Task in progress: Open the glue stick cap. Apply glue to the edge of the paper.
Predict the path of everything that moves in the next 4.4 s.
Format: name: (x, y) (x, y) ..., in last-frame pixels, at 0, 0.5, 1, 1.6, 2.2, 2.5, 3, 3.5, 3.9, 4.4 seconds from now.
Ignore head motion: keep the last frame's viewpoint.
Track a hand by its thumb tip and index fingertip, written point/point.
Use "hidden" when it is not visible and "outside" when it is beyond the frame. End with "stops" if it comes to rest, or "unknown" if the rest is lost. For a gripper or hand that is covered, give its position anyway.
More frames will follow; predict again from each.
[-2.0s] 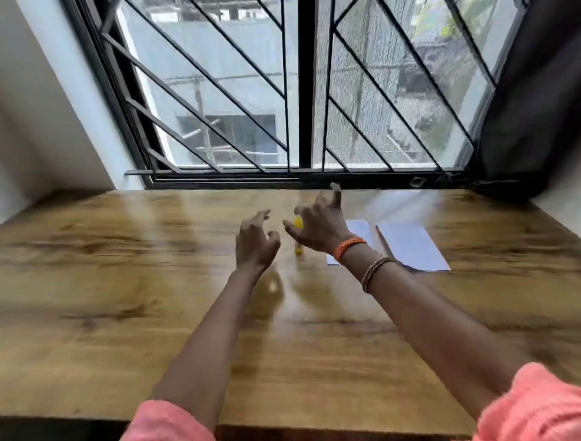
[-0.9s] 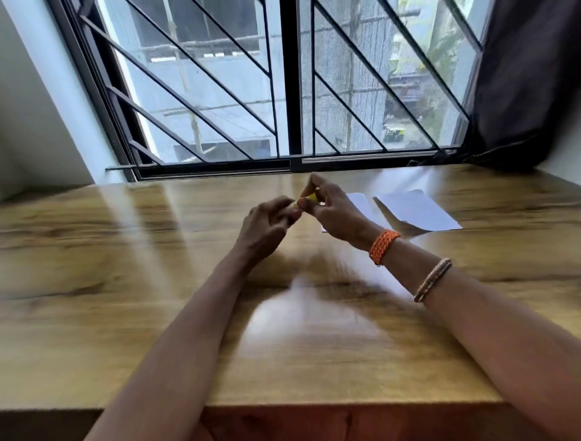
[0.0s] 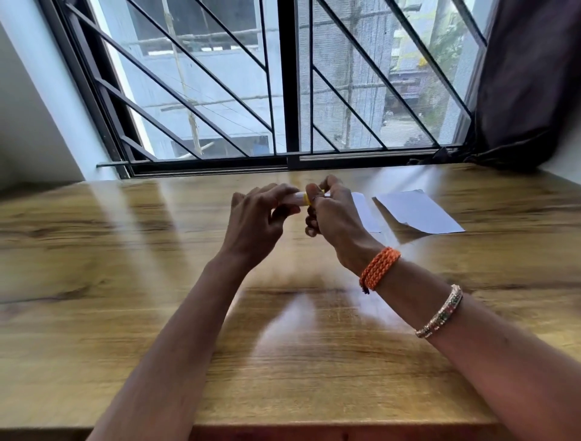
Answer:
white glue stick with yellow base: (294, 199) (289, 204) (296, 214) (288, 217) (292, 218) (256, 202) (226, 196) (232, 207) (217, 211) (214, 210)
yellow glue stick cap: (307, 198) (309, 189) (305, 209) (304, 208) (311, 208) (300, 192) (251, 220) (238, 232) (227, 243) (234, 238)
left hand: (295, 204)/(301, 190) (291, 213)/(301, 219) (310, 213)/(304, 204) (296, 218)/(297, 212) (293, 217)/(302, 210) (251, 206)/(261, 211) (228, 191)/(226, 192) (231, 199)/(229, 200) (210, 193)/(219, 208) (205, 191)/(214, 201)
right hand: (310, 184)/(315, 194) (309, 195)/(302, 190) (303, 185)/(313, 205) (302, 217)/(296, 205) (294, 206)/(301, 210) (292, 197)/(291, 180) (243, 211)/(252, 211) (239, 241)/(234, 236) (225, 249)/(228, 242) (233, 240)/(231, 234)

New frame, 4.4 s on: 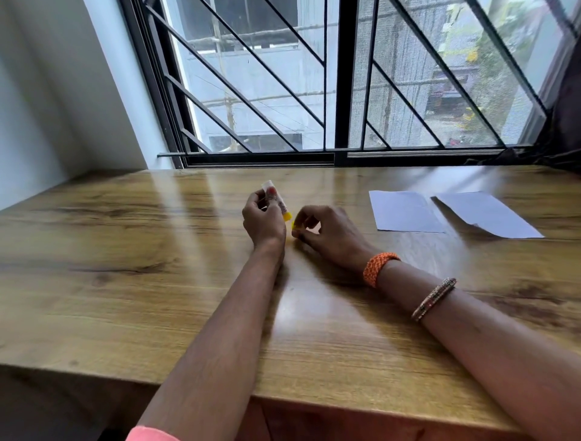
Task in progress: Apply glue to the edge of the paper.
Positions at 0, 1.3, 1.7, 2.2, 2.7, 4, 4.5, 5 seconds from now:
white glue stick with yellow base: (277, 201) (329, 189) (400, 177) (386, 180) (384, 177) (387, 180) (387, 179) (383, 176)
left hand: (270, 182)/(276, 192) (326, 177)/(327, 191) (396, 172)/(400, 169) (378, 174)/(385, 182) (380, 179)/(381, 169) (383, 177)/(384, 170) (384, 177)/(392, 170) (378, 174)/(388, 167)
right hand: (294, 231)/(292, 225) (348, 189)/(347, 177) (420, 179)/(414, 179) (408, 187)/(408, 183) (402, 181)/(403, 180) (414, 176)/(409, 185) (410, 178)/(405, 204) (397, 187)/(405, 182)

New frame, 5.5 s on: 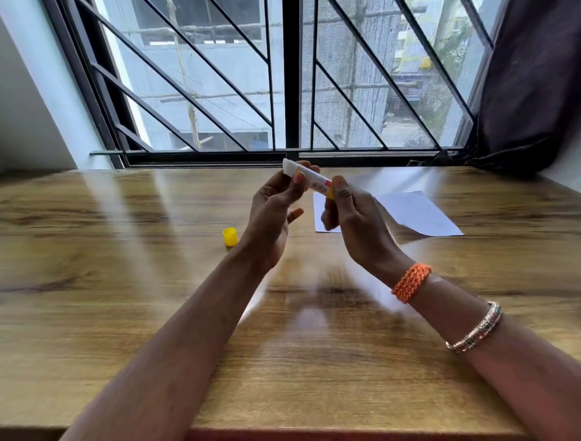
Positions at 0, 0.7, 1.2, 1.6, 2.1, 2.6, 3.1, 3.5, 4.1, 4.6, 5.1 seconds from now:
white glue stick with yellow base: (310, 179) (314, 177) (308, 175) (308, 178) (308, 176) (307, 173) (318, 174) (394, 168) (403, 160) (372, 171) (365, 177)
white piece of paper: (334, 214) (334, 214) (334, 214) (334, 214) (334, 214) (334, 214) (334, 214) (349, 211) (337, 216) (336, 238) (337, 239)
left hand: (305, 173)/(316, 169) (310, 175)/(324, 168) (304, 173)/(312, 171) (309, 175)/(314, 172) (307, 174)/(314, 170) (302, 170)/(312, 170) (320, 188)/(302, 164) (334, 208)/(334, 195) (360, 211)/(350, 198) (351, 253)/(361, 232) (313, 240)/(291, 231)
right hand: (334, 176)/(326, 203) (343, 171)/(331, 209) (322, 190)/(333, 186) (334, 175)/(330, 190) (335, 175)/(331, 204) (324, 190)/(335, 183) (334, 172)/(321, 181) (387, 161)/(399, 162) (400, 156)/(413, 159) (378, 162)/(373, 170) (362, 179)/(368, 175)

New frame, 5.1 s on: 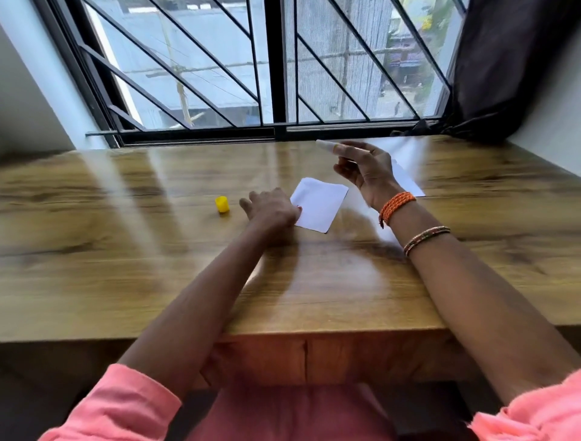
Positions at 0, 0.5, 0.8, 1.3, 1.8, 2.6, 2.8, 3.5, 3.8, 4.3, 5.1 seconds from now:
white glue stick with yellow base: (337, 148) (341, 146) (317, 177) (304, 173) (293, 182) (286, 184) (291, 184) (324, 185) (340, 186) (363, 187) (369, 192)
white piece of paper: (316, 205) (317, 208) (310, 215) (311, 226) stops
white piece of paper: (403, 180) (403, 180) (403, 180) (403, 180) (403, 180) (403, 180) (403, 180) (403, 180) (403, 180) (387, 173) (390, 172)
left hand: (295, 206)/(276, 199) (288, 207)/(293, 205) (285, 208)/(271, 182) (274, 219)/(274, 205) (273, 220)/(272, 205) (273, 219)/(272, 202) (272, 219)/(272, 202) (272, 220)/(271, 204) (271, 220)/(272, 204) (270, 220)/(274, 207) (320, 217)/(327, 203)
right hand: (333, 150)/(340, 146) (334, 135)/(324, 150) (304, 177)/(311, 179) (292, 184)/(294, 181) (282, 194)/(285, 190) (277, 196)/(280, 191) (282, 197)/(284, 193) (311, 196)/(314, 195) (326, 197)/(330, 196) (347, 197)/(351, 194) (354, 203)/(355, 203)

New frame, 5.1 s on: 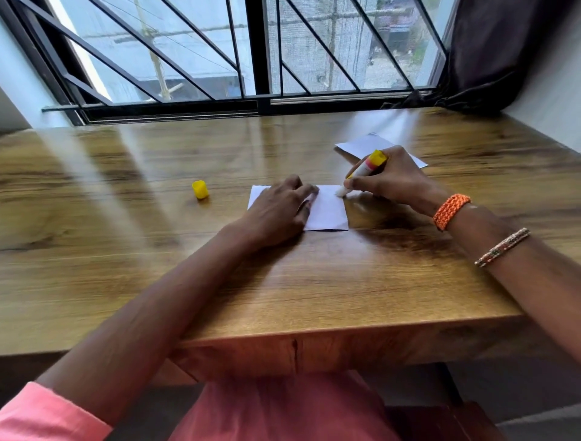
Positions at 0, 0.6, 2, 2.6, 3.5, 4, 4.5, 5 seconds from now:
white glue stick with yellow base: (361, 173) (371, 194) (354, 129) (316, 149) (307, 153) (315, 170) (324, 187) (333, 189)
white piece of paper: (299, 207) (298, 206) (285, 187) (272, 199) stops
left hand: (308, 201)/(316, 185) (309, 201)/(316, 186) (288, 174)/(274, 168) (277, 168)/(269, 147) (285, 194)/(281, 174) stops
right hand: (344, 185)/(345, 185) (351, 208)/(353, 208) (340, 125)/(334, 133) (301, 155)/(305, 162) (294, 163)/(298, 164) (301, 181)/(304, 180) (308, 198)/(312, 199) (316, 198)/(319, 203)

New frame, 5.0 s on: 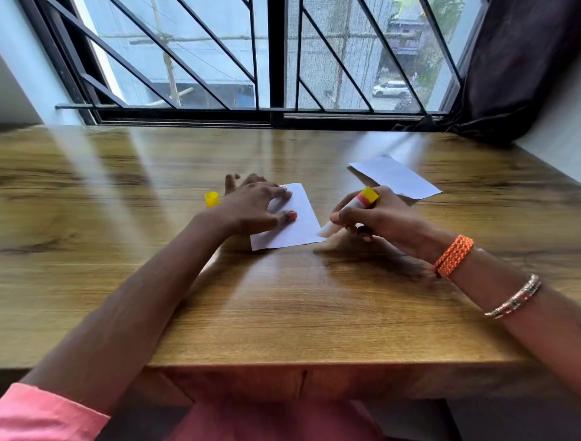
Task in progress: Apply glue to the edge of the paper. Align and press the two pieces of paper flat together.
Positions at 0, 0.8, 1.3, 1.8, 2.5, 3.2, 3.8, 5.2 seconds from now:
white glue stick with yellow base: (350, 211) (346, 172) (337, 170) (352, 182) (361, 192) (349, 182) (354, 160) (237, 161)
white piece of paper: (287, 218) (298, 218) (298, 218) (298, 216) (297, 216) (298, 215) (298, 214) (290, 220)
left hand: (296, 211)/(293, 191) (318, 215)/(317, 197) (317, 212)/(318, 195) (317, 213)/(317, 194) (315, 213)/(317, 195) (316, 212)/(317, 195) (306, 210)/(315, 196) (197, 165)/(213, 162)
right hand: (332, 219)/(335, 224) (333, 182)/(336, 184) (326, 176)/(328, 179) (340, 191)/(339, 195) (350, 200)/(360, 206) (338, 190)/(350, 193) (337, 168)/(344, 175) (233, 169)/(231, 154)

